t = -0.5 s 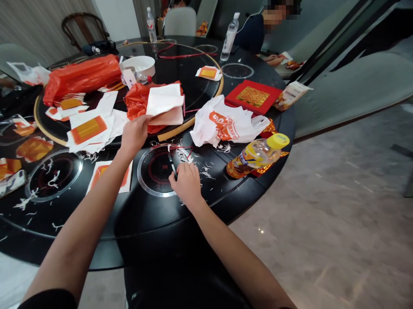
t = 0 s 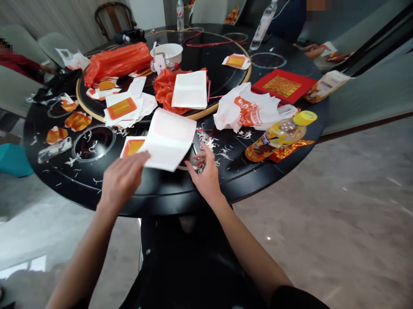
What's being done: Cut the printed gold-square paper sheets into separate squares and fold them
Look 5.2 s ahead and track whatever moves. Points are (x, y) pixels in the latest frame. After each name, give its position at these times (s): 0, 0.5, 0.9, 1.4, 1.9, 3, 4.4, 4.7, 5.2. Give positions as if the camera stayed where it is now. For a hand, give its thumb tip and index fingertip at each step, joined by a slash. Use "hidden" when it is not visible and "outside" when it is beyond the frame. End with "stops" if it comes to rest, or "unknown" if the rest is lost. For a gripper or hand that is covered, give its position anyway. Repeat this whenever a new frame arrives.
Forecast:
double gold-square paper sheet: (168, 140) (168, 199) (170, 199) (160, 196) (152, 202) (178, 175) (175, 173) (173, 176) (175, 177)
left hand: (141, 164)/(151, 155) (152, 230)/(166, 218) (154, 216)/(166, 202) (140, 202)/(141, 189) (149, 206)/(158, 195) (146, 188)/(145, 184) (147, 185)/(145, 181) (145, 184)/(144, 179) (151, 183)/(152, 180)
right hand: (190, 161)/(197, 142) (197, 204)/(181, 199) (195, 205)/(183, 201) (195, 194)/(206, 171) (190, 205)/(188, 169) (204, 170)/(208, 166) (202, 170)/(208, 164) (200, 178)/(206, 171) (194, 177)/(198, 170)

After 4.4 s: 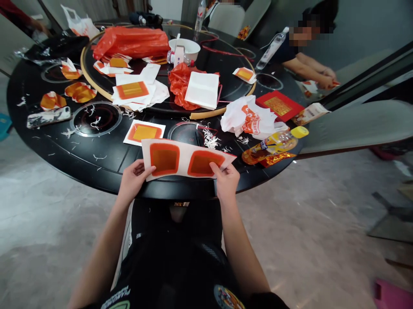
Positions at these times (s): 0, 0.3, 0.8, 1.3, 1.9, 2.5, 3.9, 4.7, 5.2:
double gold-square paper sheet: (185, 160) (184, 162) (184, 164) (180, 171) (181, 174) (181, 189) (179, 171) (178, 168) (178, 172)
left hand: (156, 167)/(152, 164) (156, 166)/(154, 161) (161, 166)/(160, 164) (156, 167)/(155, 172) (161, 195)/(178, 182) (158, 194)/(165, 190) (164, 179)/(159, 187) (185, 188)/(189, 172) (169, 200)/(174, 183)
right hand: (210, 161)/(213, 158) (207, 168)/(212, 163) (202, 166)/(204, 161) (202, 170)/(202, 168) (196, 183)/(202, 169) (200, 192)/(192, 189) (197, 173)/(194, 171) (195, 174)/(193, 170) (183, 197)/(181, 181)

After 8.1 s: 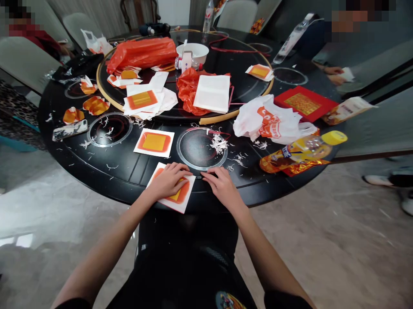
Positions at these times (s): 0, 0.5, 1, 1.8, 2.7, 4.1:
utility knife: (202, 177) (202, 184) (201, 184) (199, 182) (193, 177) (172, 162)
left hand: (186, 180)/(193, 175) (189, 196)/(196, 182) (187, 200)/(195, 183) (187, 203)/(195, 185) (179, 193)/(188, 181) (179, 195)/(186, 184)
right hand: (206, 178)/(199, 173) (203, 186)/(198, 182) (204, 185)/(198, 183) (201, 181)/(196, 180) (194, 177)/(189, 176) (169, 161)/(166, 163)

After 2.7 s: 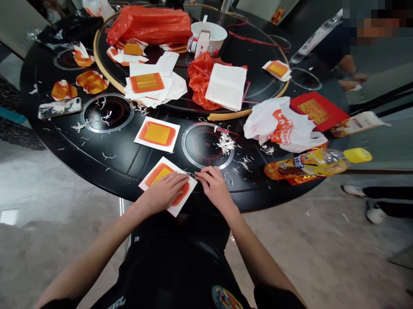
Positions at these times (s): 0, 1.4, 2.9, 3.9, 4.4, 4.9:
utility knife: (196, 175) (175, 157) (219, 157) stops
double gold-square paper sheet: (167, 185) (167, 186) (157, 132) stops
left hand: (180, 191)/(190, 180) (180, 194)/(188, 182) (139, 117)/(136, 108) (143, 119)/(145, 119) stops
right hand: (198, 176)/(192, 174) (172, 156)/(168, 157) (170, 118)/(170, 117) (213, 105)/(214, 95) stops

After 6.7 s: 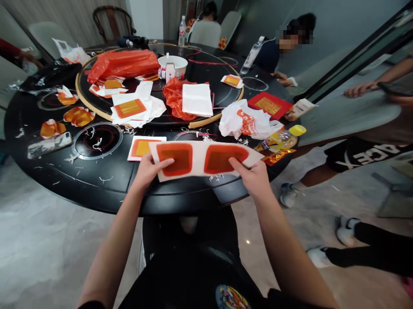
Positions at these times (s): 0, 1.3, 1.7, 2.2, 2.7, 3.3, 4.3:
double gold-square paper sheet: (200, 159) (189, 200) (184, 189) (183, 188) (182, 187) (183, 189) (180, 185)
left hand: (174, 161)/(171, 155) (171, 211)/(180, 201) (170, 206)/(173, 204) (170, 192)/(167, 201) (168, 191)/(166, 201) (167, 194)/(165, 205) (166, 193)/(164, 204)
right hand: (226, 158)/(224, 153) (206, 225)/(191, 220) (207, 196)/(204, 200) (201, 187)/(205, 196) (200, 184)/(205, 193) (201, 186)/(206, 195) (191, 191)/(189, 171)

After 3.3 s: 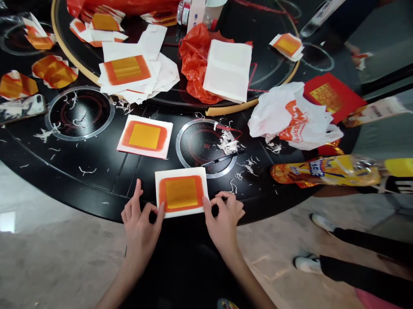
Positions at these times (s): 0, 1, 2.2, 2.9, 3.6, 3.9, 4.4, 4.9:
utility knife: (221, 159) (221, 159) (221, 159) (207, 159) (213, 193) (201, 189) (201, 193) (198, 193)
double gold-square paper sheet: (181, 192) (179, 191) (174, 241) (161, 206) (163, 206) (161, 204) stops
left hand: (161, 203)/(156, 216) (159, 201)/(155, 213) (160, 253)/(173, 253) (173, 183)/(180, 183) (176, 181)/(180, 185) (181, 189)/(185, 183) (182, 216)/(190, 195) (182, 218)/(188, 198)
right hand: (205, 198)/(209, 209) (191, 203)/(194, 183) (209, 253)/(197, 254) (217, 158)/(212, 157) (213, 195)/(202, 193) (206, 189)/(198, 187) (208, 191)/(200, 192) (207, 192)/(197, 193)

